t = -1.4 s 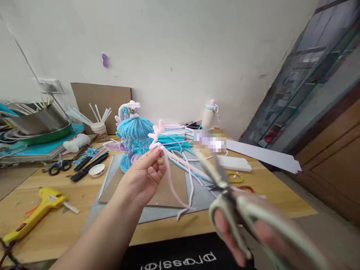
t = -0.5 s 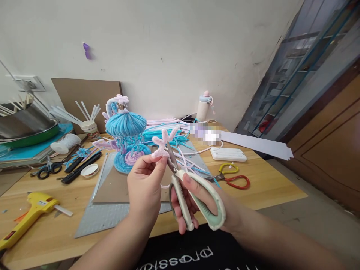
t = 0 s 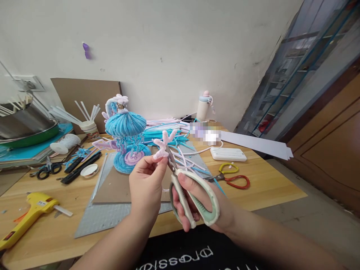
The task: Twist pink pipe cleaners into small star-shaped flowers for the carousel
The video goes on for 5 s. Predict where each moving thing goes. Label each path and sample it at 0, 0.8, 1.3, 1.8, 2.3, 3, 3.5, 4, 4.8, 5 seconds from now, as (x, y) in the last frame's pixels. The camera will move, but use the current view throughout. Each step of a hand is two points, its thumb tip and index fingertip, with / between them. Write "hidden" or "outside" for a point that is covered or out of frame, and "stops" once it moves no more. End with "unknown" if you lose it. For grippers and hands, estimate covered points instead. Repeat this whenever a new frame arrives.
pale green-handled scissors: (181, 181) (177, 179) (194, 162) (197, 159) (193, 157) stops
pink pipe cleaner star flower: (164, 145) (167, 151) (155, 148) (153, 147) (165, 159) (164, 163) (164, 163) (164, 166) stops
long pink pipe cleaner offcut: hidden (185, 160) (185, 193) stops
left hand: (167, 158)/(163, 159) (169, 160)/(166, 161) (158, 159)/(154, 159) (153, 157)/(150, 159) (159, 161)/(159, 163) (164, 166)/(161, 164) (164, 166)/(162, 167) (167, 170)/(167, 171) stops
right hand: (178, 172)/(173, 201) (175, 167)/(172, 187) (188, 160)/(191, 166) (198, 160)/(202, 160) (170, 155)/(173, 162) (167, 163)/(167, 167) (165, 166)/(164, 169) (164, 168)/(164, 168) (165, 169)/(166, 175) (165, 168)/(166, 173)

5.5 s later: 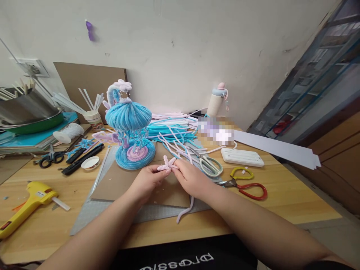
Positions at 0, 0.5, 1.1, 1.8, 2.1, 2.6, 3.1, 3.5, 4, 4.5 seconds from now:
pink pipe cleaner star flower: (168, 165) (167, 165) (169, 166) (168, 167) (163, 166) (168, 179) (168, 171) (168, 169) (166, 168) (166, 167)
left hand: (171, 169)/(172, 172) (172, 173)/(172, 174) (173, 173)/(173, 174) (172, 171)/(170, 174) (172, 173)/(168, 178) (174, 188)/(168, 192) (172, 175)/(172, 177) (173, 170)/(172, 175) (170, 168)/(169, 174) (168, 165)/(167, 173)
right hand: (173, 168)/(172, 171) (176, 166)/(174, 169) (174, 165)/(174, 169) (172, 170)/(173, 177) (176, 168)/(170, 157) (178, 172)/(171, 171) (176, 172)/(175, 177) (175, 172)/(174, 178) (173, 173)/(169, 177) (169, 166)/(166, 175)

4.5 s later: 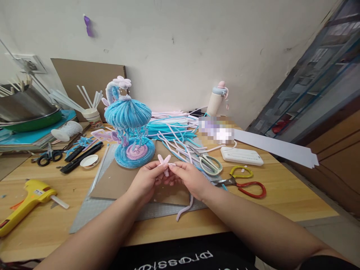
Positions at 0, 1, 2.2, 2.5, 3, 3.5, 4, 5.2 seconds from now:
pink pipe cleaner star flower: (165, 165) (165, 164) (167, 167) (167, 168) (166, 170) (162, 163) (164, 165) (139, 150)
left hand: (168, 164)/(167, 171) (170, 164)/(168, 172) (171, 166)/(170, 171) (171, 166)/(169, 176) (170, 168)/(167, 176) (165, 160)/(164, 168) (169, 163)/(165, 174) (144, 148)/(141, 155)
right hand: (168, 165)/(166, 174) (170, 161)/(170, 164) (170, 165)/(171, 167) (170, 166)/(170, 167) (169, 167)/(169, 170) (172, 159)/(170, 157) (168, 166)/(172, 177) (156, 203)/(166, 170)

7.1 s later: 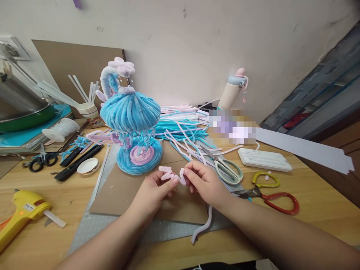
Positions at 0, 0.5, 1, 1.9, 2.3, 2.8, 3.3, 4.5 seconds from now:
pink pipe cleaner star flower: (172, 176) (173, 181) (171, 184) (169, 186) (170, 188) (169, 186) (173, 179) (177, 175)
left hand: (181, 178)/(177, 180) (183, 184)/(180, 186) (181, 191)/(178, 191) (180, 192)/(177, 196) (178, 196)/(175, 201) (178, 192)/(175, 197) (176, 179)/(175, 175) (181, 181)/(178, 183)
right hand: (184, 169)/(186, 179) (181, 175)/(183, 191) (180, 183)/(184, 196) (179, 186)/(183, 199) (179, 193)/(183, 200) (178, 186)/(182, 200) (182, 175)/(188, 188) (176, 182)/(178, 192)

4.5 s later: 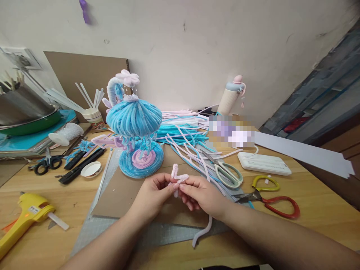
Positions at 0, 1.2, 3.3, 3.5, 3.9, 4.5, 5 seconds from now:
pink pipe cleaner star flower: (178, 178) (184, 175) (169, 182) (167, 184) (167, 180) (165, 188) (165, 192)
yellow hot glue gun: (28, 214) (28, 214) (18, 223) (33, 227) (59, 233) (132, 250) (134, 246)
left hand: (182, 184)/(179, 185) (180, 184)/(178, 183) (37, 227)/(15, 227) unknown
right hand: (177, 185)/(179, 195) (179, 181)/(183, 192) (176, 192)/(177, 199) (175, 192)/(176, 199) (175, 189)/(177, 196) (178, 195)/(181, 206) (178, 198)/(181, 209)

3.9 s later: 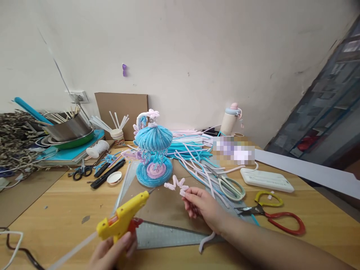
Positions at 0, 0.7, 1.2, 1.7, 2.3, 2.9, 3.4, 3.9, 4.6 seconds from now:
pink pipe cleaner star flower: (177, 185) (175, 191) (175, 194) (176, 194) (176, 193) (176, 192) (177, 193) (180, 190) (179, 189)
yellow hot glue gun: (100, 218) (153, 229) (153, 229) (154, 230) (155, 229) (155, 229) (153, 228) (165, 227) (163, 227)
right hand: (183, 192)/(184, 200) (185, 197)/(188, 207) (185, 199)/(188, 209) (186, 200)/(189, 209) (186, 198)/(189, 208) (187, 198)/(190, 208) (186, 199)/(192, 207) (189, 198)/(195, 207) (190, 192)/(193, 203)

